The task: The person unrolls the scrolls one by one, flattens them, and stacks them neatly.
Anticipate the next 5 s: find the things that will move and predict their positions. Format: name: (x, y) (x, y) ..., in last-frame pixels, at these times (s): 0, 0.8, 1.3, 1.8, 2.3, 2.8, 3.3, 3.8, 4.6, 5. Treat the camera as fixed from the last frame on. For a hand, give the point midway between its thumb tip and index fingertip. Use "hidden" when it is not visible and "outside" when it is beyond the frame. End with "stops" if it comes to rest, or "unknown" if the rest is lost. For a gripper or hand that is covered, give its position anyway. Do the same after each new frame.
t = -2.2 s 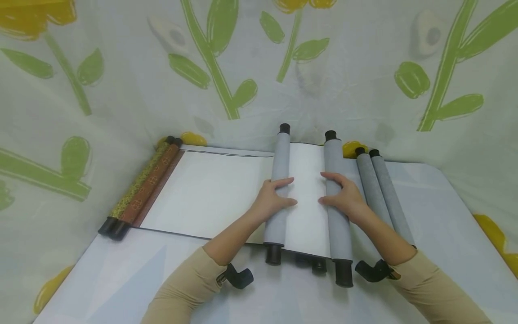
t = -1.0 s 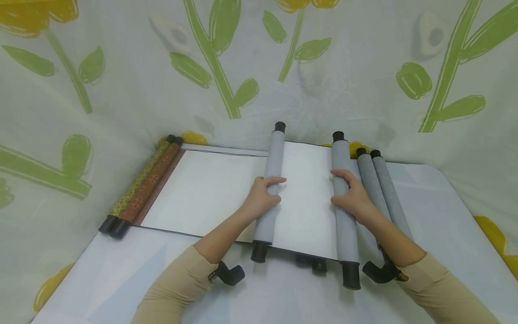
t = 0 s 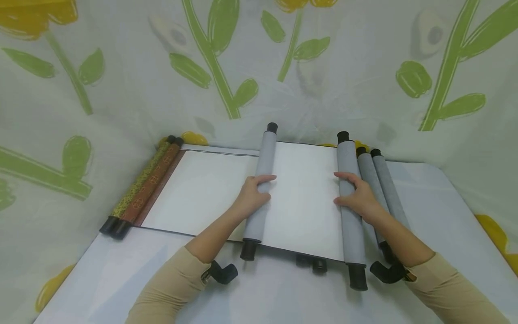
gray scroll with black end caps: (304, 197) (301, 196) (299, 197) (297, 196) (297, 196) (296, 196) (295, 197) (294, 197) stops
left hand: (269, 188) (264, 188) (255, 187) (253, 188) (246, 185) (246, 187) (237, 185) (235, 186) (228, 183) (225, 184)
right hand: (336, 188) (337, 185) (344, 186) (341, 184) (346, 185) (343, 183) (351, 184) (348, 184) (356, 184) (348, 187)

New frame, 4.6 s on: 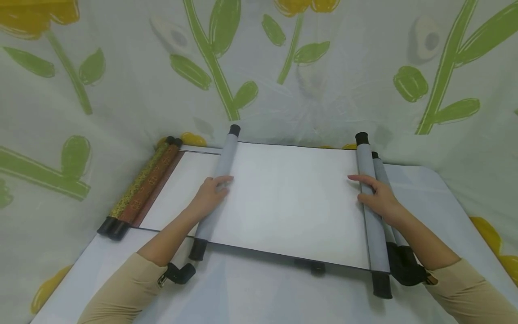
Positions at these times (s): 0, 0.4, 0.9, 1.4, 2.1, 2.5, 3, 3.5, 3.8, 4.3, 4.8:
gray scroll with black end caps: (292, 199) (289, 198) (290, 199) (288, 199) (284, 200) (283, 200) (286, 203) (274, 193) (261, 184) (245, 188) (240, 193)
left hand: (228, 184) (224, 185) (217, 184) (216, 184) (209, 184) (206, 182) (202, 182) (188, 168) (176, 161) (164, 167) (162, 176)
right hand: (355, 186) (347, 189) (356, 187) (354, 188) (359, 187) (359, 188) (367, 188) (358, 186) (345, 180) (326, 177) (318, 181)

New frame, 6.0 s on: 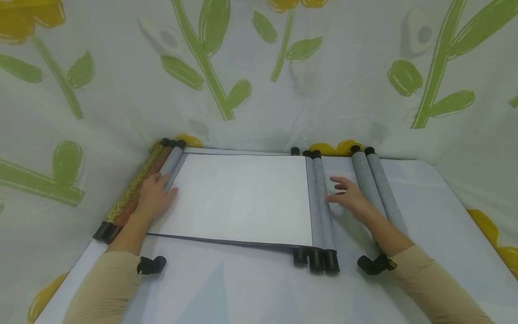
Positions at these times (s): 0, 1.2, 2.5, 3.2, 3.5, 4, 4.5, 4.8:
left hand: (168, 181) (217, 175) (303, 195) (347, 196) (359, 200) (375, 202) (383, 212) (386, 219)
right hand: (327, 188) (363, 197) (379, 198) stops

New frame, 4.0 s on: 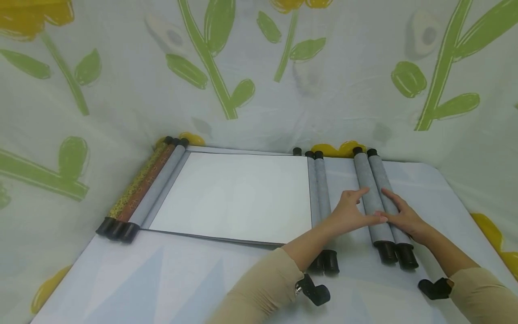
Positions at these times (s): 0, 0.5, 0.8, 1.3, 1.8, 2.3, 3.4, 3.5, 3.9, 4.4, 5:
gray scroll with black end caps: (380, 200) (380, 200) (380, 200) (379, 205) (382, 204) (377, 200) (352, 196) (347, 194) (333, 191) (321, 189) (315, 188)
left hand: (376, 203) (385, 214) (388, 221) (386, 221) (388, 216) (385, 211) (361, 209) (357, 207) (341, 202) (327, 198) (322, 194)
right hand: (380, 201) (381, 200) (379, 201) (377, 206) (382, 203) (380, 199) (352, 192) (348, 189) (332, 186) (319, 184) (314, 185)

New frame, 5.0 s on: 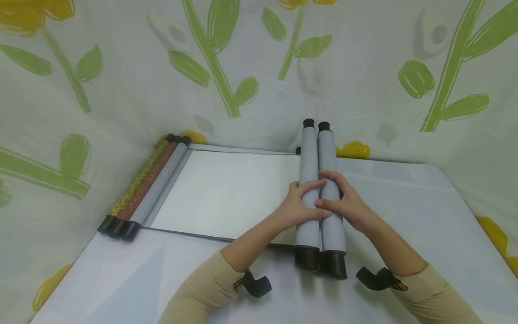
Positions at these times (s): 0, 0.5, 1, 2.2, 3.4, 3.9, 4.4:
gray scroll with black end caps: (319, 189) (317, 190) (316, 193) (310, 191) stops
left hand: (326, 196) (322, 194) (313, 192) (301, 188) (285, 187) (279, 186) (279, 185)
right hand: (318, 186) (317, 184) (322, 185) (320, 185) (329, 183) (335, 185) (334, 185)

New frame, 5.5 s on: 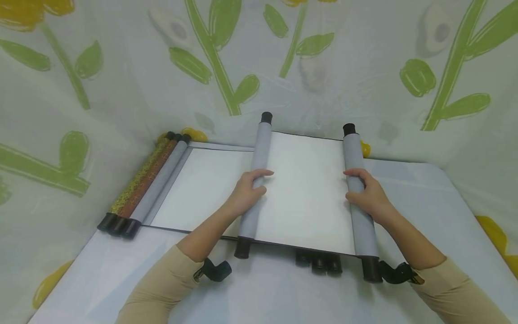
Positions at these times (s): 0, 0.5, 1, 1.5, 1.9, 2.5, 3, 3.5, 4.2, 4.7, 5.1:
left hand: (266, 182) (263, 180) (259, 181) (261, 183) (254, 181) (248, 183) (245, 182) (241, 182) (232, 182) (231, 182) (224, 181)
right hand: (347, 184) (343, 183) (345, 186) (345, 185) (349, 183) (351, 184) (357, 184) (356, 184) (363, 187) (362, 189) (369, 188)

